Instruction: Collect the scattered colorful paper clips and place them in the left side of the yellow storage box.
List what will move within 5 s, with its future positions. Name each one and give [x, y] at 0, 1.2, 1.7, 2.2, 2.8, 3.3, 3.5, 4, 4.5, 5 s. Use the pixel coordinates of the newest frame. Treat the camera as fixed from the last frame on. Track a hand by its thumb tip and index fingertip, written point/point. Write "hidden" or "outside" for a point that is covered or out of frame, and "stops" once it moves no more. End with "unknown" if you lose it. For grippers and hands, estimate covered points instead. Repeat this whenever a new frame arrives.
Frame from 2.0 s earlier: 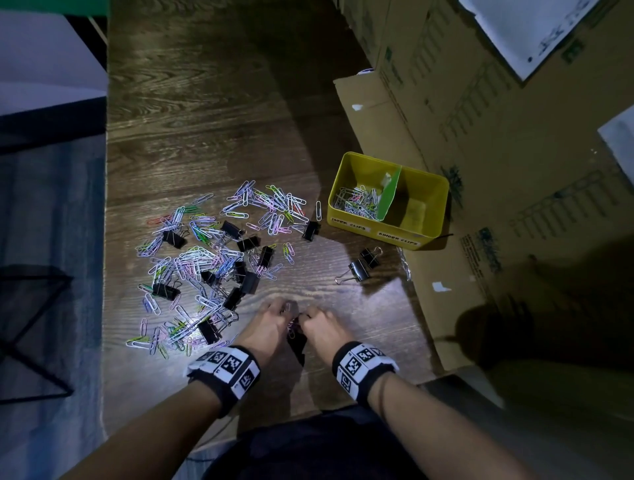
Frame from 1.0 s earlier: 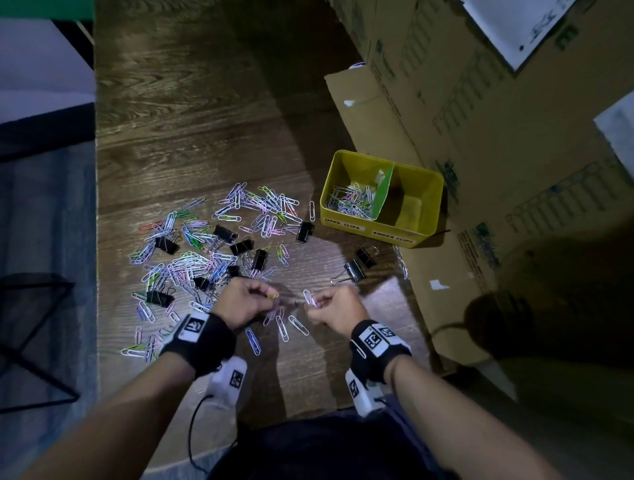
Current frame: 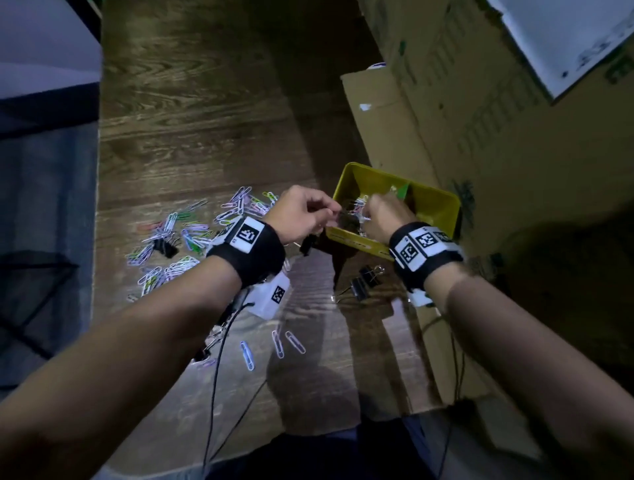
black binder clip: hidden [155, 323] [178, 303] stops
bunch of mostly white paper clips: hidden hidden hidden [240, 346] [234, 359] [241, 355] [246, 351] [245, 350] [308, 272] [382, 174]
bunch of colorful paper clips: hidden hidden hidden hidden hidden hidden [223, 353] [217, 339] [243, 262] [360, 198]
left hand: [331, 215]/[339, 215] [154, 340]/[157, 319] [158, 349]/[150, 315] [234, 367]/[228, 320] [220, 357]/[221, 325] [233, 371]/[235, 340] [225, 365]/[224, 349] [215, 346]/[208, 340] [238, 270]/[237, 252] [367, 195]/[360, 186]
right hand: [368, 221]/[368, 219] [240, 304]/[244, 292] [262, 336]/[277, 319] [236, 362]/[250, 314] [237, 378]/[239, 328] [247, 369]/[244, 329] [250, 358]/[255, 340] [259, 348]/[260, 343] [328, 287]/[330, 280] [395, 190]/[399, 180]

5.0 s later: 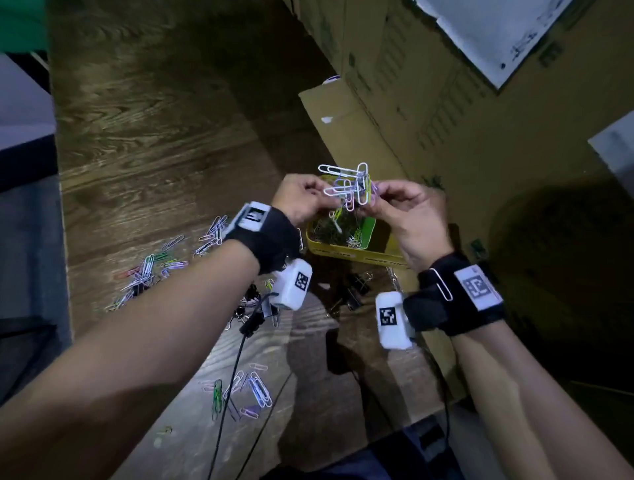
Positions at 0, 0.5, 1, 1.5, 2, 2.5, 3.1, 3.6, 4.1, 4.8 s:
bunch of mostly white paper clips: [350, 185] [338, 212] hidden hidden hidden hidden hidden hidden hidden hidden
small bunch of pink and blue paper clips: [243, 392] [243, 392] [243, 392] [241, 406] [210, 408] [223, 405] [233, 397] [253, 380] [281, 358] [344, 235]
few green and white paper clips: hidden hidden hidden hidden hidden hidden hidden hidden [250, 374] [325, 206]
left hand: [341, 206]/[333, 199] [307, 215]/[312, 215] [241, 366]/[256, 349] [233, 406]/[247, 383] [184, 425]/[192, 407] [216, 413]/[221, 375] [234, 392]/[241, 368] [234, 383]/[244, 365] [238, 379]/[238, 378] [328, 216]/[327, 212]
right hand: [365, 199]/[367, 189] [345, 217]/[350, 213] [298, 295]/[296, 289] [294, 368]/[291, 361] [220, 432]/[226, 361] [230, 412]/[231, 371] [245, 395]/[249, 386] [258, 387]/[263, 362] [274, 367]/[275, 353] [334, 241]/[342, 222]

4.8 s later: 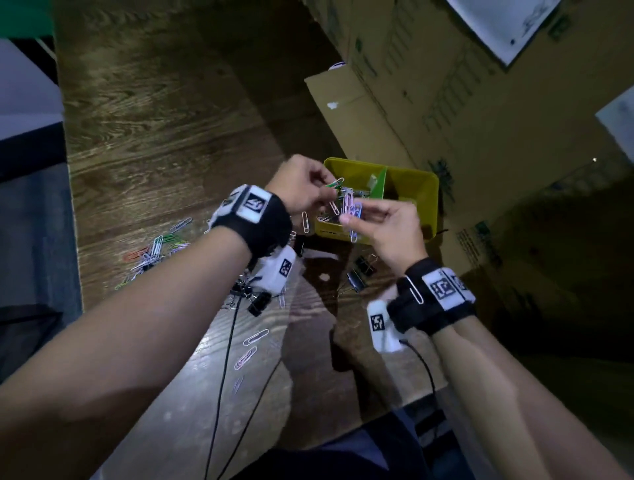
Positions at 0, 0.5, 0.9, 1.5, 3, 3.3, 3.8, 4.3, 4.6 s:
black binder clip: [160, 314] [160, 314] [160, 314] [160, 314] [160, 314] [160, 314] [160, 314] [160, 314] [181, 318]
small bunch of pink and blue paper clips: [353, 211] [346, 194] hidden hidden hidden hidden hidden hidden hidden
white paper clip: [256, 337] [256, 337] [256, 337] [236, 346] [244, 320] [337, 190] hidden hidden hidden
pink paper clip: [245, 357] [245, 357] [245, 357] [245, 357] [281, 319] [348, 216] hidden hidden hidden
left hand: [337, 195]/[335, 191] [306, 207]/[312, 207] [254, 335]/[260, 326] [224, 354]/[227, 353] [241, 333]/[235, 334] [334, 197]/[339, 188] [289, 228]/[297, 229] [163, 323]/[152, 299] [179, 337]/[171, 309]
right hand: [343, 217]/[350, 199] [327, 192]/[339, 192] [274, 302]/[261, 287] [272, 352]/[271, 354] [284, 331]/[281, 324] [349, 219]/[345, 210] [347, 203]/[331, 180] [200, 301]/[190, 286] [199, 308]/[192, 301]

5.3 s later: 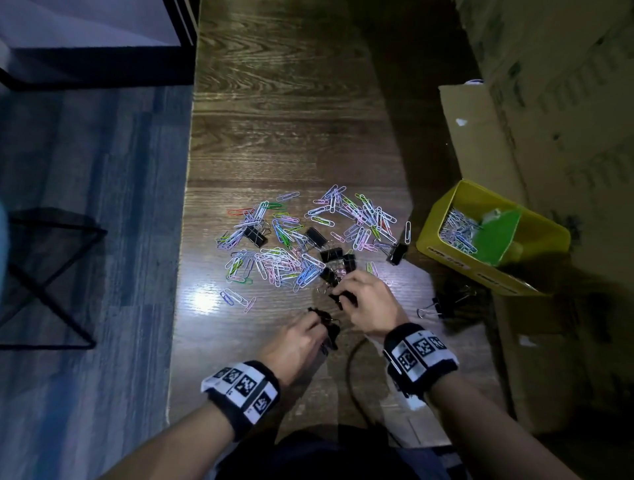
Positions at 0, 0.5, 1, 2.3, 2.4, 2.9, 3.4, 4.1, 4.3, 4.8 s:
black binder clip: [256, 236] [259, 239] [270, 233] [244, 178] stops
black binder clip: [319, 316] hidden hidden hidden hidden hidden hidden hidden [346, 317] [346, 317]
large bunch of colorful paper clips: [282, 265] [282, 265] [282, 265] [269, 275] [268, 278] [263, 297] [269, 296] [293, 248] [345, 221] [562, 153]
bunch of purple, white and green paper clips: hidden hidden hidden hidden hidden hidden [246, 300] [227, 262] [270, 223] [488, 203]
left hand: [323, 348]/[322, 344] [268, 246]/[260, 234] [276, 244]/[265, 237] [255, 244]/[251, 219] [260, 256]/[253, 231] [270, 311]/[254, 271] [251, 300]/[250, 293] [223, 259]/[227, 258] [265, 218]/[266, 223] [486, 207]/[490, 212]
right hand: [342, 299]/[332, 295] [341, 304]/[327, 294] [311, 314]/[297, 293] [283, 298]/[277, 253] [275, 303]/[278, 251] [278, 315]/[271, 269] [283, 299]/[279, 291] [295, 258]/[302, 247] [344, 228]/[348, 225] [555, 161]/[563, 153]

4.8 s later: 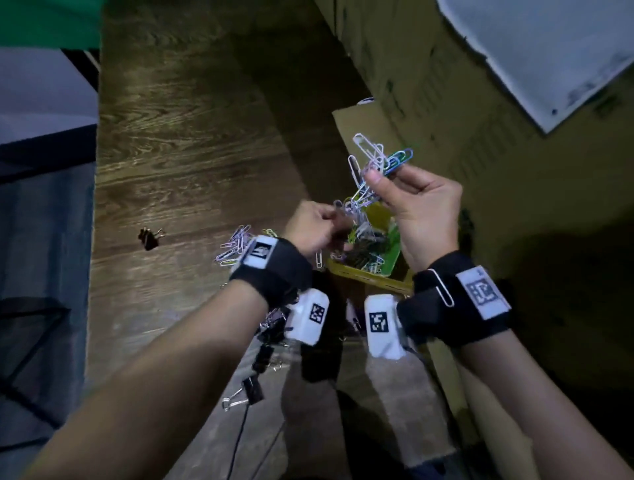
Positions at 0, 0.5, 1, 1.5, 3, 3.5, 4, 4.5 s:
large bunch of colorful paper clips: [374, 166] [365, 223] hidden hidden hidden hidden hidden hidden
bunch of purple and green paper clips: hidden hidden [183, 358] [163, 374] [159, 349] [225, 237] hidden hidden
bunch of white and blue paper clips: hidden hidden hidden [180, 368] [182, 345] [270, 268] [388, 207] [363, 233]
left hand: [354, 224]/[353, 228] [321, 228]/[331, 228] [197, 300]/[200, 274] [176, 382]/[158, 338] [147, 363]/[148, 349] [224, 261]/[227, 246] [371, 236]/[368, 235] [274, 238]/[278, 233]
right hand: [365, 176]/[371, 167] [363, 223]/[370, 214] [313, 246]/[305, 233] [198, 382]/[180, 333] [183, 354]/[186, 333] [264, 273]/[271, 267] [378, 210]/[381, 202] [354, 234]/[355, 218]

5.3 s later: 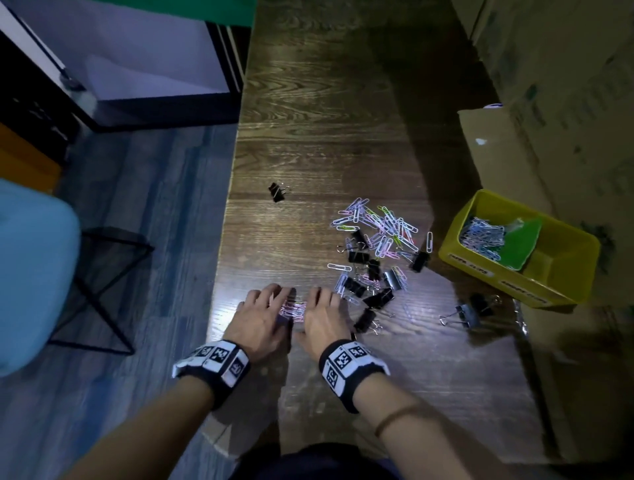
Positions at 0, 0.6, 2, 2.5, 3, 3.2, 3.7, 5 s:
few white paper clips: [289, 311] [291, 316] [289, 308] [287, 279] [478, 208] [504, 222] hidden hidden
few pink paper clips: [298, 312] [295, 316] [303, 303] [337, 273] [512, 211] [538, 207] hidden hidden
left hand: [286, 329]/[289, 292] [282, 315]/[293, 303] [286, 313]/[289, 313] [287, 281]/[290, 279] [476, 213]/[480, 212] [506, 224]/[507, 226] [420, 213]/[427, 213] [290, 313]/[291, 308]
right hand: [298, 327]/[321, 289] [320, 316]/[309, 312] [309, 304]/[305, 300] [332, 279]/[329, 269] [509, 216]/[508, 209] [531, 205]/[534, 199] [498, 219]/[493, 208] [307, 319]/[300, 306]

